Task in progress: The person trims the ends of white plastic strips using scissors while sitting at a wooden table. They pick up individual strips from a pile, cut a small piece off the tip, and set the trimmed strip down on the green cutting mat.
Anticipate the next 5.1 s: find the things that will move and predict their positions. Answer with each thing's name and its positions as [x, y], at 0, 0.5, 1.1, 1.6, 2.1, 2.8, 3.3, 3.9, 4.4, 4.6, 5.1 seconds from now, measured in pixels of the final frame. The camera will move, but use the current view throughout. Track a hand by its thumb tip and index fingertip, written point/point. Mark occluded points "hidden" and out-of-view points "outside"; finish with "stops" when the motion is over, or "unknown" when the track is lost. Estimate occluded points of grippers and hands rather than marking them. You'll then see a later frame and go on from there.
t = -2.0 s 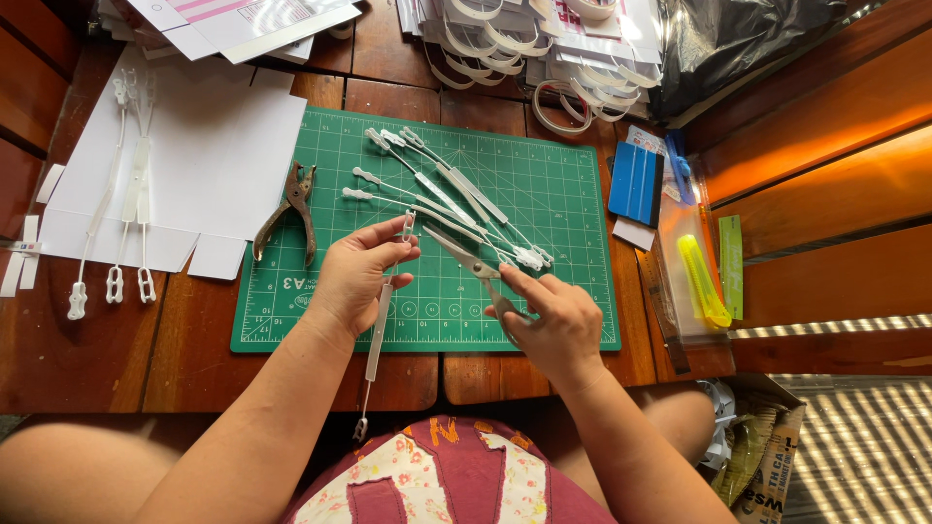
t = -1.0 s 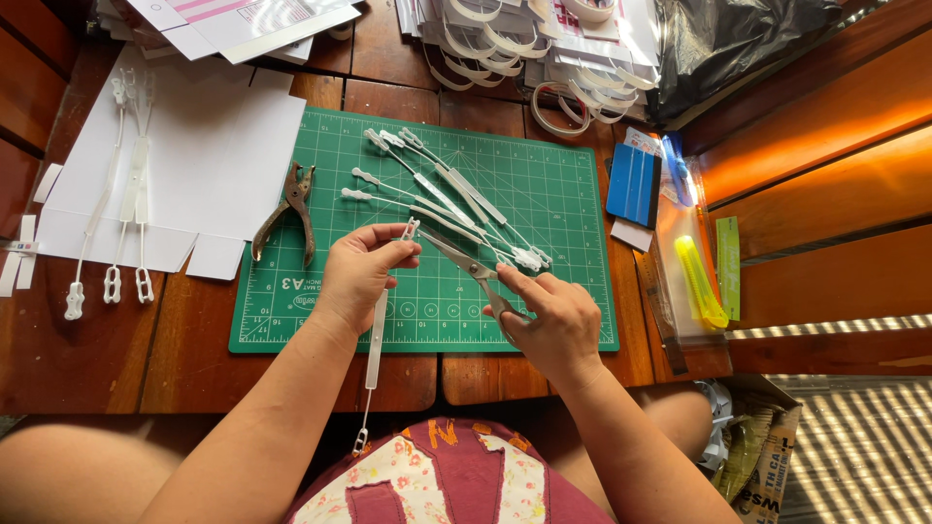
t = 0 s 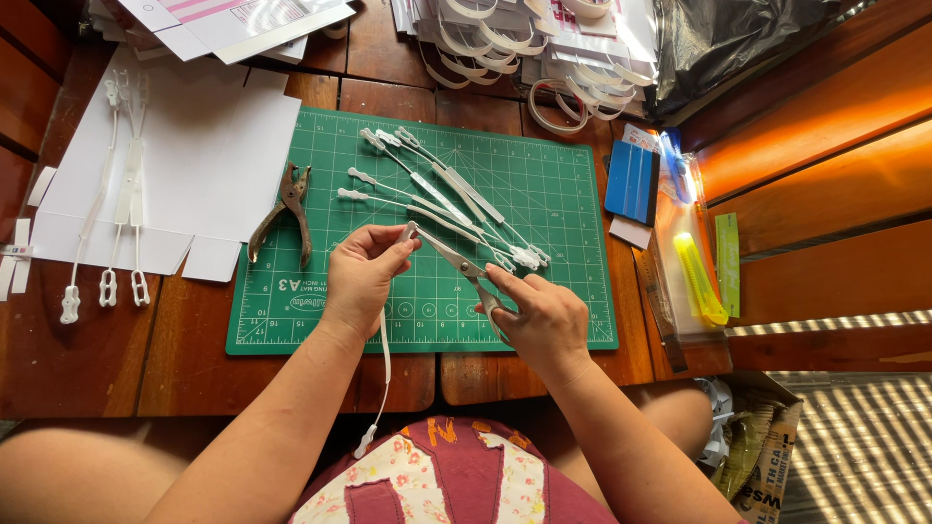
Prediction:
metal scissors: [469, 269] [475, 276] [447, 281] [476, 261] [494, 251] [482, 253] [469, 280] [468, 282] [466, 286] [471, 290] [465, 283]
white plastic strip: [384, 339] [382, 327] [397, 268] [387, 246] [345, 225] [320, 220] [267, 184] [284, 175] [299, 172] [261, 155] [115, 191]
left hand: [414, 241]/[409, 230] [405, 225]/[396, 212] [353, 177]/[336, 174] [456, 293]/[458, 288] [429, 266]/[440, 268] [418, 253]/[425, 264] [372, 218]/[370, 232] [382, 217]/[381, 233] [389, 218]/[389, 235] [363, 218]/[362, 232] [105, 269]/[106, 271]
right hand: [496, 308]/[488, 271] [474, 300]/[473, 297] [426, 333]/[436, 306] [448, 302]/[457, 272] [469, 300]/[473, 269] [469, 283]/[469, 266] [488, 305]/[493, 282] [492, 313]/[495, 290] [485, 325]/[489, 306] [479, 322]/[485, 317] [504, 285]/[465, 325]

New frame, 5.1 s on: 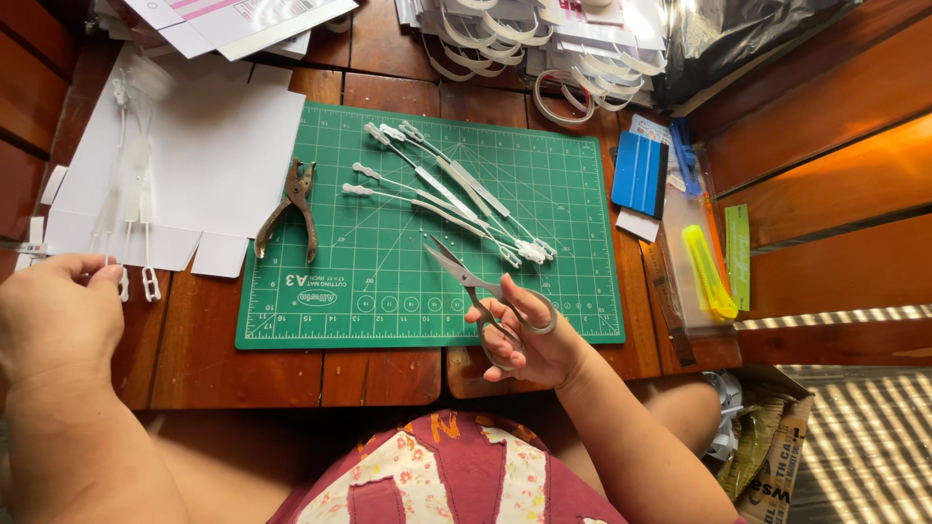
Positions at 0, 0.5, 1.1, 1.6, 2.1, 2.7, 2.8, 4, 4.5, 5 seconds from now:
metal scissors: [467, 278] [489, 261] [552, 248] [558, 249] [531, 250] [552, 176] [550, 166] [594, 171] [469, 299] [459, 300]
white plastic strip: [437, 186] [437, 186] [440, 188] [452, 187] [410, 239] [431, 296] [431, 298] [432, 173] [403, 184] [408, 181]
left hand: [113, 266]/[114, 268] [193, 209]/[156, 185] [477, 227]/[479, 227] [485, 186]/[485, 194] [456, 231]/[457, 209] [470, 265]/[474, 259] [471, 269]/[473, 258] [400, 273]/[413, 272] [389, 250]/[395, 253] [399, 249]/[400, 254]
right hand: [506, 279]/[467, 320] [532, 276]/[488, 306] [592, 269]/[537, 279] [594, 270]/[542, 280] [562, 269]/[516, 278] [502, 228]/[520, 196] [499, 220]/[519, 188] [576, 193]/[581, 168] [510, 315]/[498, 291] [503, 314]/[490, 291]

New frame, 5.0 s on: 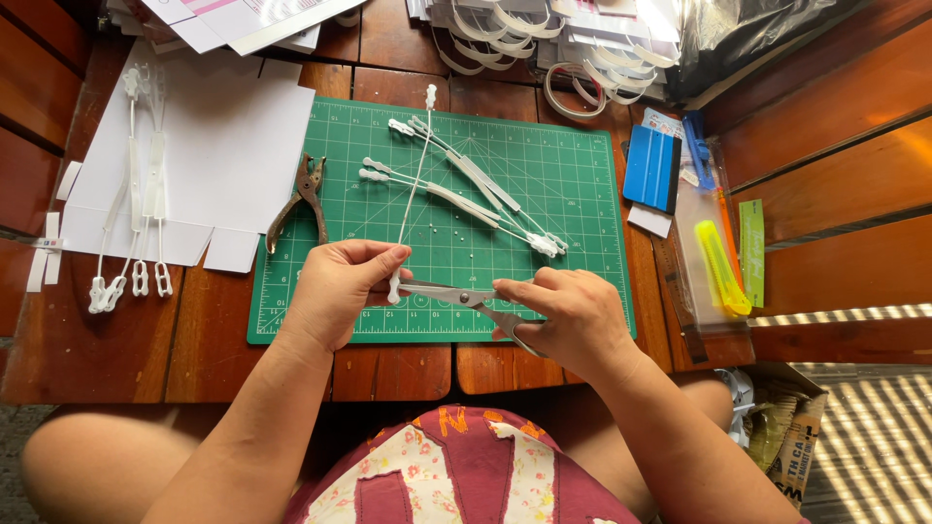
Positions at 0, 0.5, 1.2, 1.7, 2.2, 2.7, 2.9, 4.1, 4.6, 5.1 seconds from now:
metal scissors: [467, 297] [476, 276] [471, 286] [472, 283] [474, 279] [492, 263] [487, 265] [616, 241] [605, 241] [561, 242]
white plastic strip: [417, 178] [389, 139] [368, 147] [371, 142] [365, 136] [113, 113] [100, 151] [104, 178] stops
white plastic strip: [463, 205] [463, 205] [463, 205] [463, 205] [463, 205] [463, 205] [463, 205] [464, 202] [419, 64] [391, 283]
left hand: [407, 246]/[408, 251] [387, 221]/[392, 224] [391, 208]/[390, 218] [394, 207]/[394, 218] [386, 204]/[389, 215] [156, 200]/[154, 207] [120, 226]/[115, 234] [523, 227]/[520, 232] [481, 47]/[488, 63] [410, 192]/[422, 167]
right hand: [511, 311]/[498, 289] [511, 301]/[508, 284] [508, 308]/[499, 284] [505, 306]/[498, 280] [497, 312]/[498, 293] [528, 264]/[491, 303] [536, 259]/[489, 311] [663, 271]/[591, 275] [644, 274]/[581, 273] [595, 274]/[539, 277]

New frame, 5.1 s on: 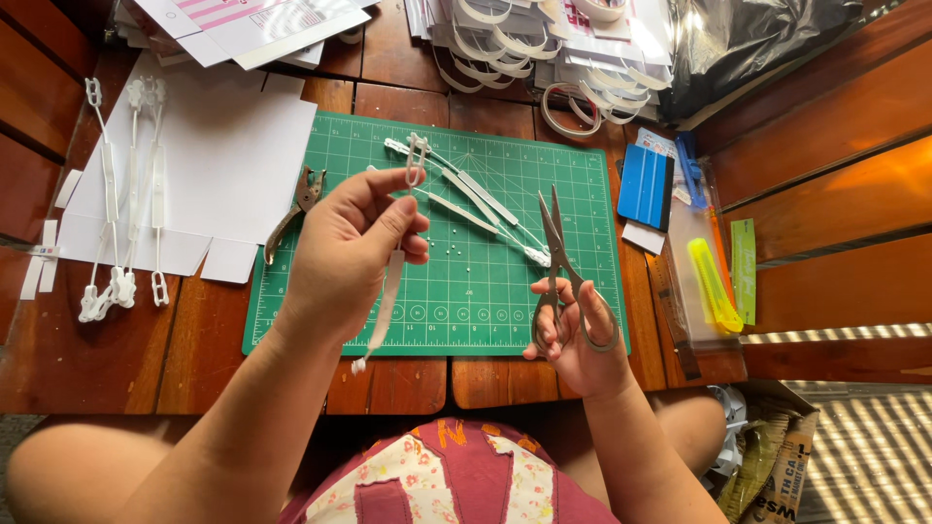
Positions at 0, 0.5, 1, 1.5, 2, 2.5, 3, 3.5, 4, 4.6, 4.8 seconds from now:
metal scissors: [556, 253] [528, 264] [525, 265] [493, 282] [505, 274] [537, 260] [513, 254] [503, 281] [492, 283] [481, 284] [480, 283]
white plastic strip: [390, 288] [388, 321] [387, 319] [383, 256] [387, 253] [380, 257] [378, 322] [371, 301] [382, 300] stops
left hand: [411, 201]/[423, 177] [409, 217]/[424, 197] [409, 218]/[429, 196] [340, 162]/[355, 135] [328, 172]/[339, 155] [469, 336]/[450, 326] [468, 305]/[482, 293] [437, 256]/[443, 253] [419, 258]/[427, 253] stops
right hand: [589, 285]/[534, 287] [556, 298]/[512, 298] [536, 311]/[508, 300] [478, 360]/[473, 316] [470, 373]/[477, 312] [494, 322]/[514, 271] [486, 303]/[504, 255] [521, 305]/[532, 284] [516, 309]/[520, 289] [506, 309]/[507, 290] [506, 316]/[506, 294]

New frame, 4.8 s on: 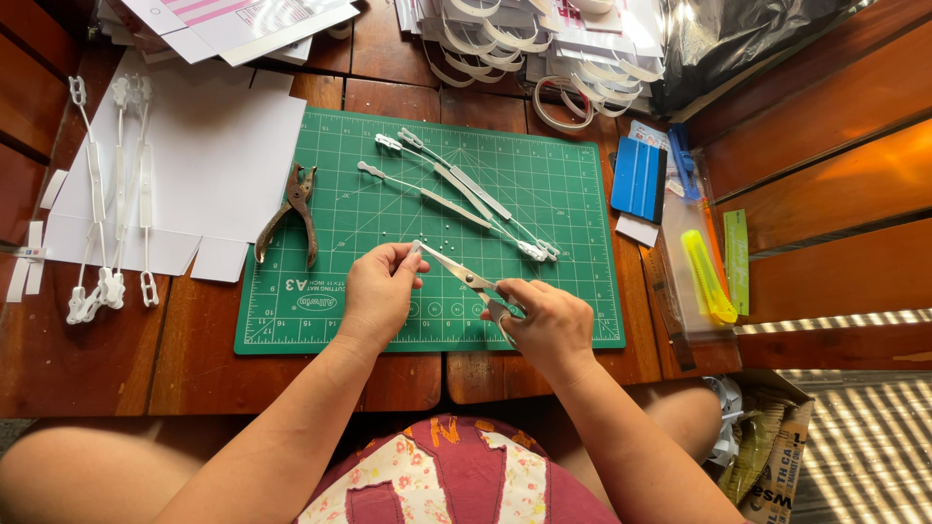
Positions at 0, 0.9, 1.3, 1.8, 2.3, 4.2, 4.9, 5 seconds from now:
metal scissors: [472, 279] [480, 283] [475, 283] [467, 284] [499, 277] [520, 256] [583, 248] [584, 247]
white plastic strip: [377, 298] [379, 293] [380, 294] [379, 294] [164, 188] [91, 201] stops
left hand: [413, 255]/[421, 248] [410, 263]/[409, 248] [411, 263]/[410, 249] [409, 258]/[405, 248] [219, 172]/[209, 163] unknown
right hand: [499, 312]/[497, 290] [508, 304]/[508, 284] [504, 305]/[506, 286] [491, 315]/[495, 296] [518, 286]/[496, 309] [571, 282]/[514, 296] [629, 286]/[566, 276] [629, 286]/[566, 275]

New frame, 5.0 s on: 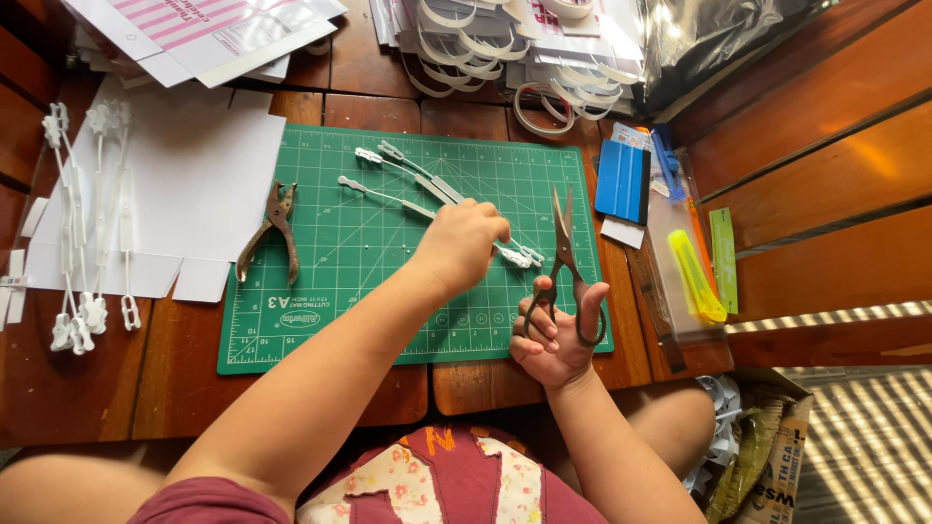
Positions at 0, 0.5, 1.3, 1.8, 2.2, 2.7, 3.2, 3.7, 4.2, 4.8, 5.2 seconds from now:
metal scissors: [564, 253] [559, 255] [556, 259] [543, 263] [475, 277] [454, 278] [453, 282] [455, 282] [464, 300] [484, 287] [490, 285]
white plastic strip: [440, 196] [438, 191] [402, 148] [355, 338] [347, 345] [350, 359] [356, 363] [359, 362] [364, 358] [401, 344] [405, 332]
left hand: [496, 251]/[501, 239] [510, 246]/[510, 242] [420, 93]/[432, 70] [391, 219]/[395, 195] [389, 238]/[383, 226] [399, 261]/[398, 245] [397, 261]/[395, 248] [399, 260]/[393, 243] [392, 261]/[392, 244] [408, 327]/[410, 313] [392, 382]/[406, 374]
right hand: [611, 291]/[546, 282] [605, 290]/[541, 283] [598, 292]/[538, 292] [581, 301]/[521, 298] [487, 323]/[494, 277] [486, 313]/[478, 275] [481, 317]/[475, 278] [475, 322]/[473, 292] [473, 336]/[478, 316] [510, 284]/[481, 320] [522, 285]/[485, 323]

